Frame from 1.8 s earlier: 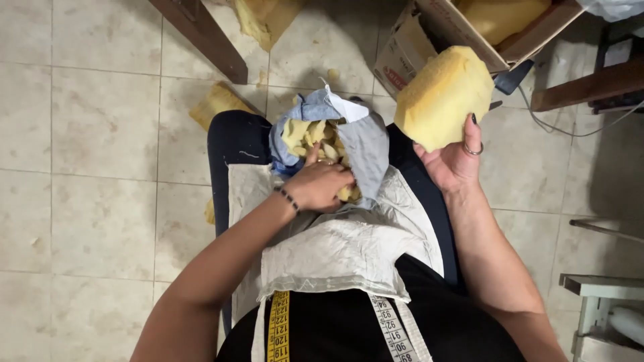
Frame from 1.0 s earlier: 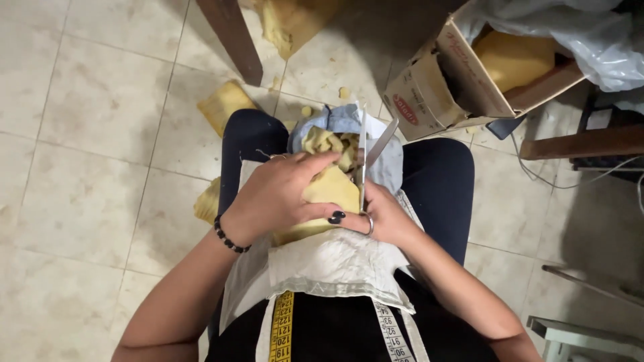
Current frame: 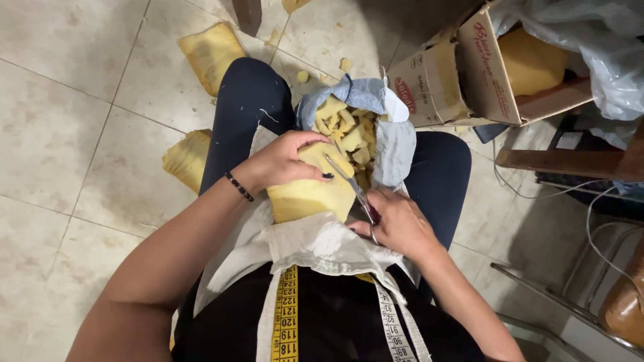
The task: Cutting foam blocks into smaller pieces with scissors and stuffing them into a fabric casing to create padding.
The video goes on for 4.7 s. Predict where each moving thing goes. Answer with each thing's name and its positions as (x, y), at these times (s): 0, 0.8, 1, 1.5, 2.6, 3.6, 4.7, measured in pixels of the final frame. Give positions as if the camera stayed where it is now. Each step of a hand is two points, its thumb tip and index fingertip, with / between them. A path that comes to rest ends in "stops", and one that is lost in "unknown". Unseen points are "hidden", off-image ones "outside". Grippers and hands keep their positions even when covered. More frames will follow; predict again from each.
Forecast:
large yellow foam block: (312, 185) (314, 188) (314, 189) (303, 187) (313, 185) (323, 197) (331, 203)
metal scissors: (359, 193) (357, 193) (359, 196) (369, 206) (360, 196) (352, 208) (364, 209)
left hand: (327, 181)/(335, 148) (332, 186)/(337, 164) (334, 188)/(340, 168) (318, 190)/(332, 142) (328, 189)/(325, 161) (331, 209)/(336, 188) (340, 208)/(329, 203)
right hand: (349, 227)/(369, 212) (360, 225)/(366, 213) (364, 225)/(373, 222) (380, 234)/(383, 216) (360, 234)/(368, 223) (357, 227)/(355, 205) (376, 227)/(383, 216)

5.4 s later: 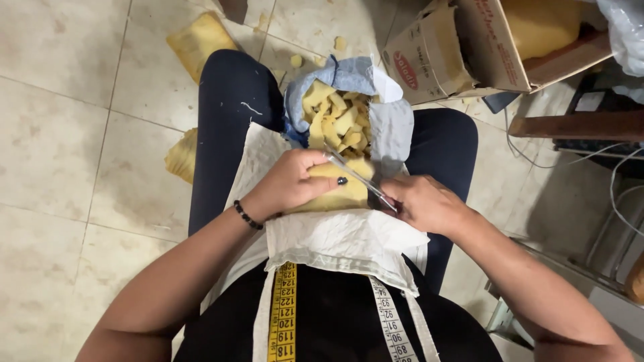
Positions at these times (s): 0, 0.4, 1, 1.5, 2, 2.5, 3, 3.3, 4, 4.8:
metal scissors: (366, 184) (391, 181) (370, 197) (368, 195) (372, 186) (378, 203) (363, 198) (363, 193) (360, 190) (381, 190)
left hand: (339, 183)/(334, 179) (336, 194)/(351, 148) (337, 189)/(336, 178) (340, 191)/(338, 184) (334, 175)/(338, 165) (328, 199)/(332, 168) (333, 192)/(333, 175) (336, 194)/(335, 177) (327, 187)/(325, 168) (335, 190)/(337, 172)
right hand: (382, 216)/(394, 206) (401, 223)/(408, 199) (390, 228)/(398, 216) (394, 221)/(398, 213) (384, 218)/(391, 210) (401, 229)/(400, 203) (386, 221)/(388, 211) (378, 203)/(383, 196) (379, 222)/(387, 210) (398, 224)/(401, 194)

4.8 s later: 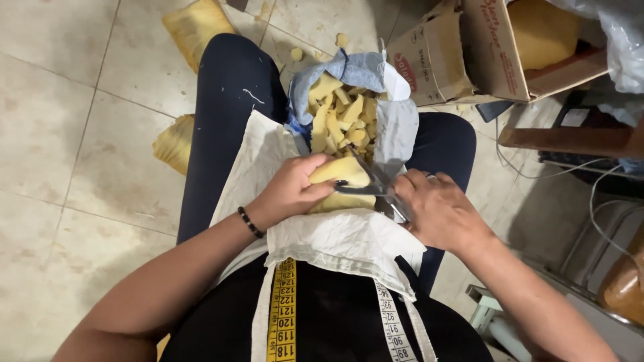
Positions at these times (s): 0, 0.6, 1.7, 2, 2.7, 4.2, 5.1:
large yellow foam block: (338, 185) (343, 188) (323, 183) (330, 187) (332, 187) (320, 175) (340, 180)
metal scissors: (381, 190) (374, 191) (394, 171) (376, 201) (370, 193) (377, 171) (492, 144)
blue fabric casing with foam scraps: (352, 111) (352, 111) (352, 111) (352, 111) (352, 111) (352, 111) (366, 120)
left hand: (338, 187)/(341, 169) (349, 198)/(340, 187) (336, 187)/(332, 170) (341, 195)/(338, 181) (339, 187)/(330, 181) (330, 168)/(325, 152) (368, 158)/(379, 129)
right hand: (397, 224)/(401, 195) (388, 213)/(390, 198) (373, 212)/(383, 188) (388, 231)/(388, 209) (368, 224)/(377, 203) (382, 209)/(390, 198) (437, 147)/(452, 148)

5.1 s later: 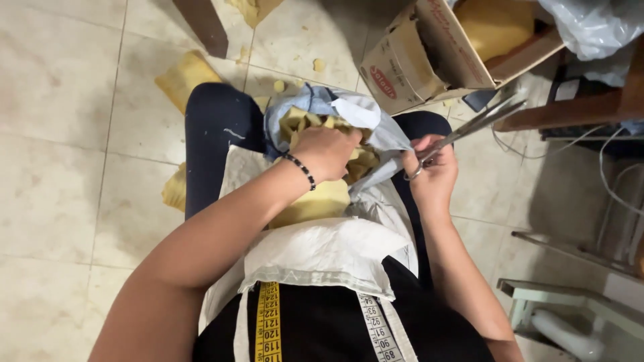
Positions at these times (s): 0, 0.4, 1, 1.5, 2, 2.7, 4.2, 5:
large yellow foam block: (314, 200) (314, 200) (314, 200) (276, 201) (305, 192) (309, 201) (297, 201) (298, 203)
metal scissors: (455, 136) (447, 124) (453, 122) (448, 128) (370, 206) (371, 201) (385, 192) (355, 211)
left hand: (346, 171)/(352, 141) (351, 166)/(356, 162) (336, 164)/(351, 156) (293, 207)/(297, 169) (313, 195)/(317, 154) (317, 205)/(319, 178) (299, 205)/(299, 178) (303, 203)/(304, 192)
right hand: (405, 149)/(419, 147) (392, 146)/(398, 146) (397, 144)/(402, 142) (399, 144)/(406, 143) (368, 258)/(380, 216) (380, 243)/(395, 221) (394, 244)/(393, 215) (364, 259)/(370, 220)

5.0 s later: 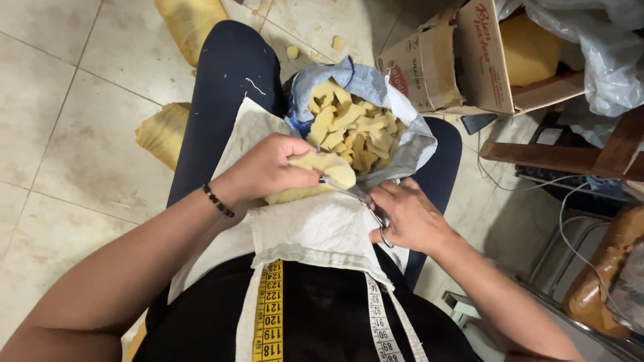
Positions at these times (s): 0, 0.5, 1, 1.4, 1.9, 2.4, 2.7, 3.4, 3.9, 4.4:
large yellow foam block: (312, 177) (310, 176) (319, 183) (325, 183) (332, 188) (343, 192) (356, 197) (321, 159) (286, 146) (286, 146)
metal scissors: (363, 199) (367, 189) (368, 201) (364, 201) (362, 204) (361, 209) (364, 209) (406, 209) (399, 195) (385, 195)
left hand: (320, 178)/(322, 168) (333, 175)/(322, 164) (329, 181)/(325, 171) (337, 188)/(331, 177) (338, 195)/(331, 183) (349, 202)/(346, 182) (356, 209)/(354, 189) (326, 142)/(338, 123) (357, 147)/(357, 150) (354, 135)/(363, 131)
right hand: (364, 248)/(375, 211) (366, 231)/(366, 200) (366, 237)/(384, 220) (367, 230)/(385, 224) (365, 229)/(386, 224) (369, 237)/(387, 231) (365, 241)/(383, 215) (394, 244)/(405, 224) (387, 238)/(390, 236) (373, 234)/(381, 229)

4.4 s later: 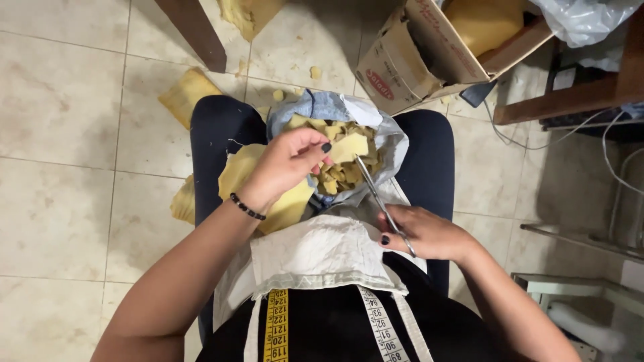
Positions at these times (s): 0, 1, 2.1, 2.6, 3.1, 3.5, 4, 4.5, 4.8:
large yellow foam block: (264, 187) (264, 187) (316, 205) (309, 198) (301, 184) (328, 175) (325, 200) (320, 206) (314, 201)
metal scissors: (376, 196) (397, 189) (358, 201) (368, 200) (390, 184) (402, 144) (379, 180) (393, 184) (374, 197)
left hand: (324, 153)/(332, 147) (319, 161)/(322, 134) (326, 194)/(328, 166) (301, 183)/(293, 161) (296, 182)/(276, 146) (327, 225)/(330, 213) (339, 224)/(325, 182) (328, 216)/(325, 199) (328, 207)/(326, 196)
right hand: (374, 236)/(384, 229) (407, 230)/(396, 220) (353, 252)/(371, 213) (373, 238)/(391, 227) (376, 219)/(376, 196) (367, 175)/(368, 168) (342, 227)/(343, 187) (371, 231)/(373, 199) (381, 246)/(392, 208)

